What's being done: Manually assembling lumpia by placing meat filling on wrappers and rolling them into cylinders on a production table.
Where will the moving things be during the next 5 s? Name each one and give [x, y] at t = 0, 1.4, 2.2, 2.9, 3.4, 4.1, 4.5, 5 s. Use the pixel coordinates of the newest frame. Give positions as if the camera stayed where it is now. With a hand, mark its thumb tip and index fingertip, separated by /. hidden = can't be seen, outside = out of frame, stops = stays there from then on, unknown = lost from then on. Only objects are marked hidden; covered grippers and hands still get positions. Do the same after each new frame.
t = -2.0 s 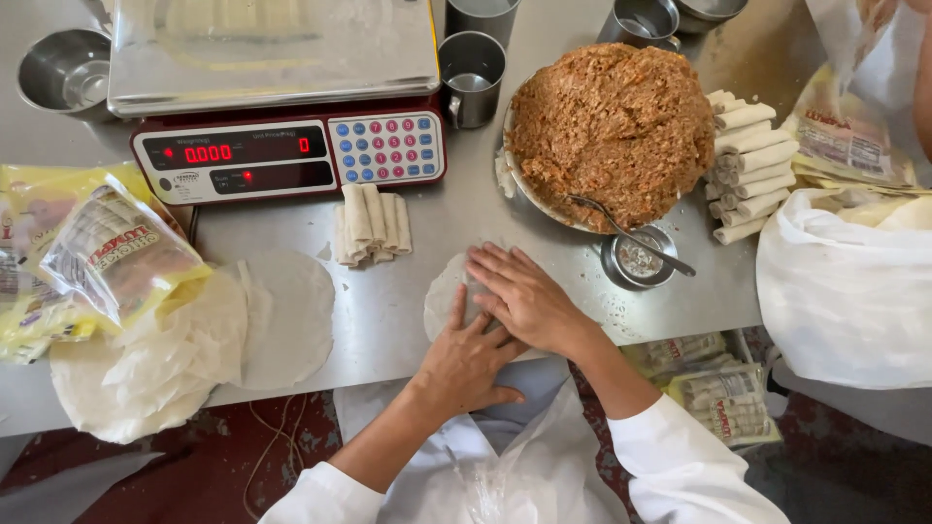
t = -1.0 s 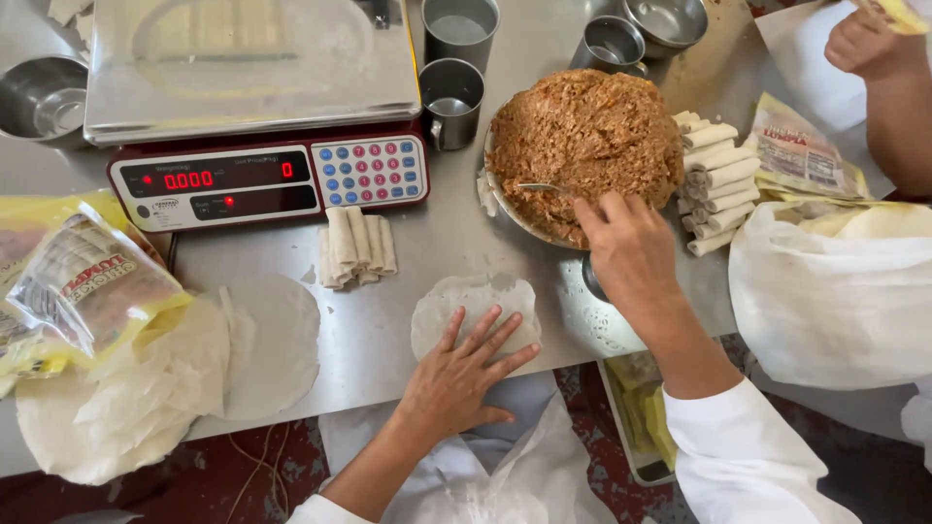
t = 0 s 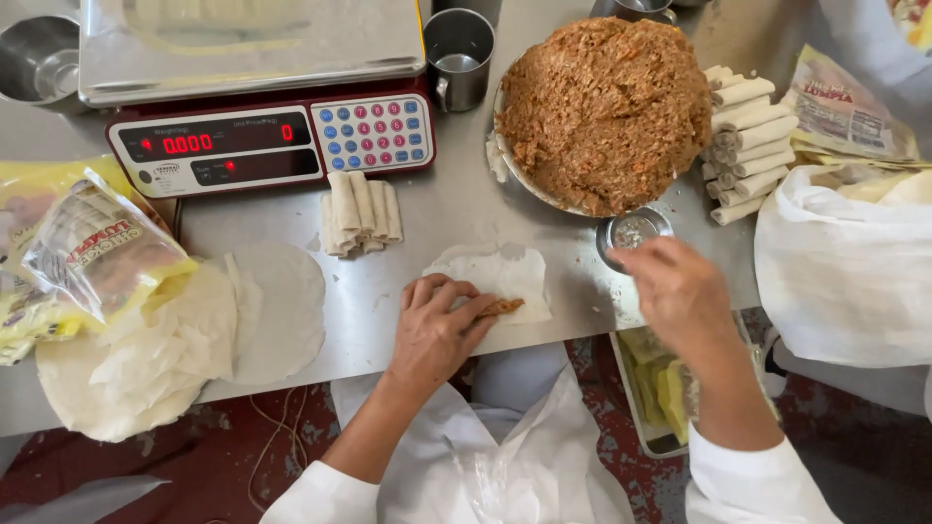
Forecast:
metal spoon: [619, 255] [630, 219] stops
thin white lumpia wrapper: [488, 288] [491, 289] [486, 283] [477, 285] [480, 283] [476, 274] [479, 263] [483, 269]
left hand: [493, 314]/[493, 298] [456, 314]/[431, 285] [513, 322]/[493, 289] [515, 332]/[488, 275] [472, 317]/[482, 291] [485, 317]/[484, 289] [477, 286]/[477, 274] [470, 282]/[471, 256]
right hand: [637, 257]/[613, 257] [541, 307]/[556, 275] [514, 276]/[493, 227] [458, 258]/[446, 220] [501, 313]/[504, 296] [490, 298]/[495, 298] [482, 290]/[486, 275] [481, 256]/[483, 253]

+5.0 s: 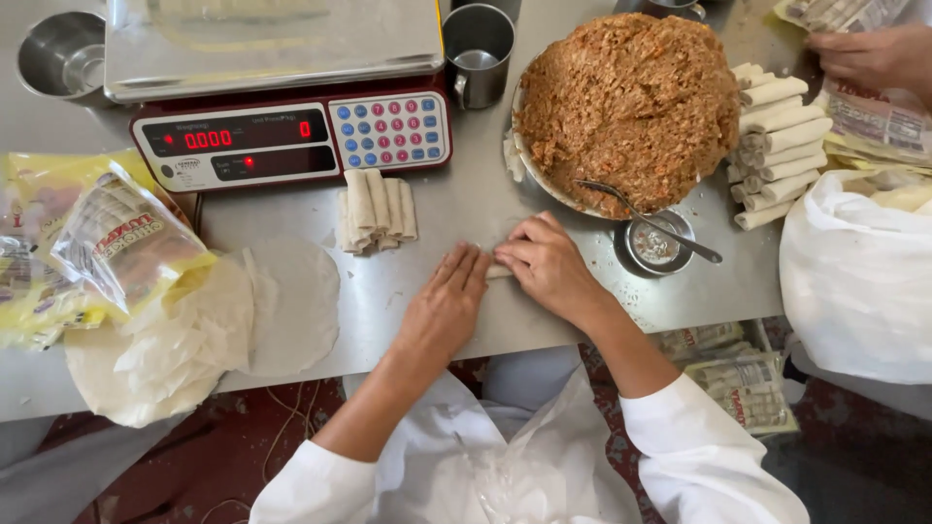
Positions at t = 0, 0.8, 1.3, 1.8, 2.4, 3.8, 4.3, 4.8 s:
thin white lumpia wrapper: [498, 269] [488, 242] [473, 297] [329, 215] stops
thin white lumpia wrapper: [288, 309] [288, 309] [288, 309] [288, 309] [283, 315] [489, 290] [487, 288] [471, 282]
left hand: [485, 282]/[487, 255] [475, 255]/[475, 227] [460, 303]/[461, 282] [319, 216]/[322, 219] [174, 333]/[234, 280] [439, 332]/[448, 337] [514, 335]/[513, 302] [521, 391]/[533, 315]
right hand: [497, 256]/[499, 253] [497, 255]/[491, 227] [506, 283]/[499, 266] [496, 296]/[494, 280] [487, 307]/[494, 274] [545, 328]/[529, 327] [621, 265]/[639, 240] [482, 266]/[479, 228]

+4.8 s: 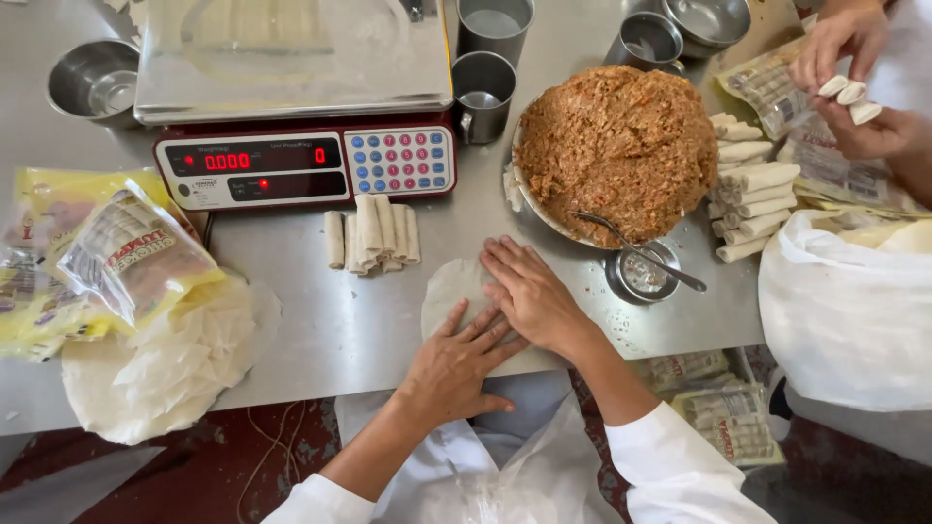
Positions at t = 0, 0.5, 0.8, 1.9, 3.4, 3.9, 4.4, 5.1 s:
metal spoon: [638, 249] [628, 245] [614, 184] [600, 226] [636, 251] stops
thin white lumpia wrapper: [469, 304] [486, 306] [488, 308] [489, 305] [487, 303] [488, 308] [489, 320] [487, 319]
left hand: [516, 412]/[529, 337] [514, 412]/[541, 341] [515, 409]/[543, 339] [521, 401]/[532, 331] [484, 343]/[481, 326] [443, 324]/[440, 325] [473, 350]/[460, 325] [511, 367]/[499, 319]
right hand: [482, 288]/[479, 252] [610, 257]/[608, 248] [625, 201]/[618, 188] [621, 248]/[612, 244] [496, 348]/[505, 312] [533, 324]/[540, 330] [513, 357]/[533, 311] [509, 310]/[496, 279]

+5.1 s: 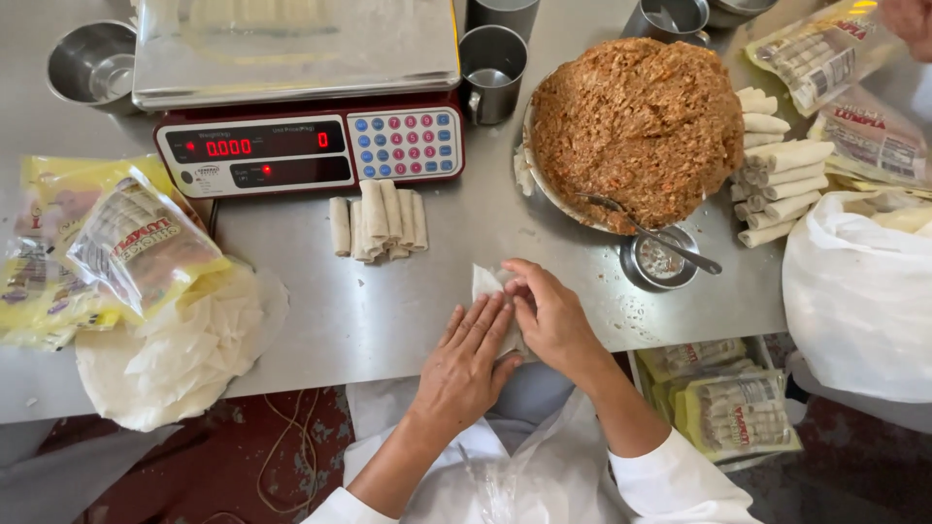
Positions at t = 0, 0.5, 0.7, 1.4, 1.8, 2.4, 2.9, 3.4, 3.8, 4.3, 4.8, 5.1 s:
thin white lumpia wrapper: [495, 306] [496, 308] [494, 306] [494, 313] [493, 306] [494, 295] [491, 289] [496, 283] [493, 275] [495, 291] [445, 292] [338, 212]
left hand: [520, 355]/[508, 307] [520, 368]/[513, 322] [524, 378]/[511, 323] [491, 348]/[492, 301] [503, 355]/[515, 320] [498, 328]/[497, 314] [491, 315]/[492, 303] [474, 307]/[489, 279] [470, 277]/[478, 260] [490, 314]/[489, 275] [439, 306]/[428, 286] [341, 222]/[329, 225]
right hand: [518, 297]/[505, 265] [619, 282]/[646, 260] [517, 324]/[513, 284] [533, 322]/[526, 317] [505, 342]/[507, 323] [510, 308]/[508, 311] [499, 312]/[504, 297] [500, 288]/[500, 284] [512, 267]/[505, 261] [503, 292]/[498, 271] [487, 326]/[507, 272] [485, 320]/[487, 296]

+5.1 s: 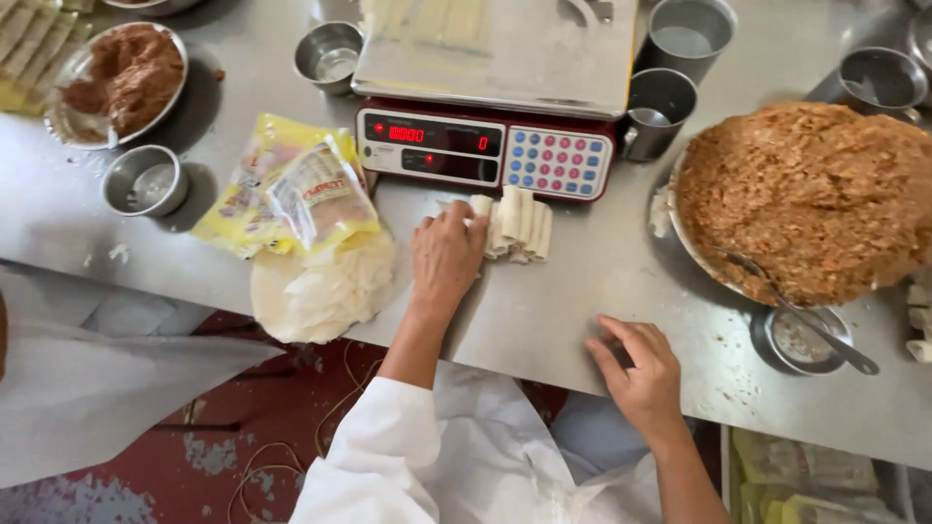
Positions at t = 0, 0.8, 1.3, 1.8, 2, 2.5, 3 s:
thin white lumpia wrapper: hidden [337, 272] [337, 197] [295, 183] [531, 310] [606, 293] [599, 331]
pile of yellow lumpia bags: [288, 189] [274, 166] [299, 174] stops
left hand: [481, 220]/[469, 220] [322, 249]/[293, 230] [284, 193]/[281, 200] [252, 117]/[265, 109] [554, 352]/[546, 319] [569, 320]/[569, 316] [562, 349]/[564, 335]
right hand: [591, 344]/[600, 322] [589, 339]/[592, 328] [591, 338]/[591, 328] [588, 341]/[591, 329] [538, 389]/[585, 296] [667, 342]/[663, 331] [657, 371]/[661, 358]

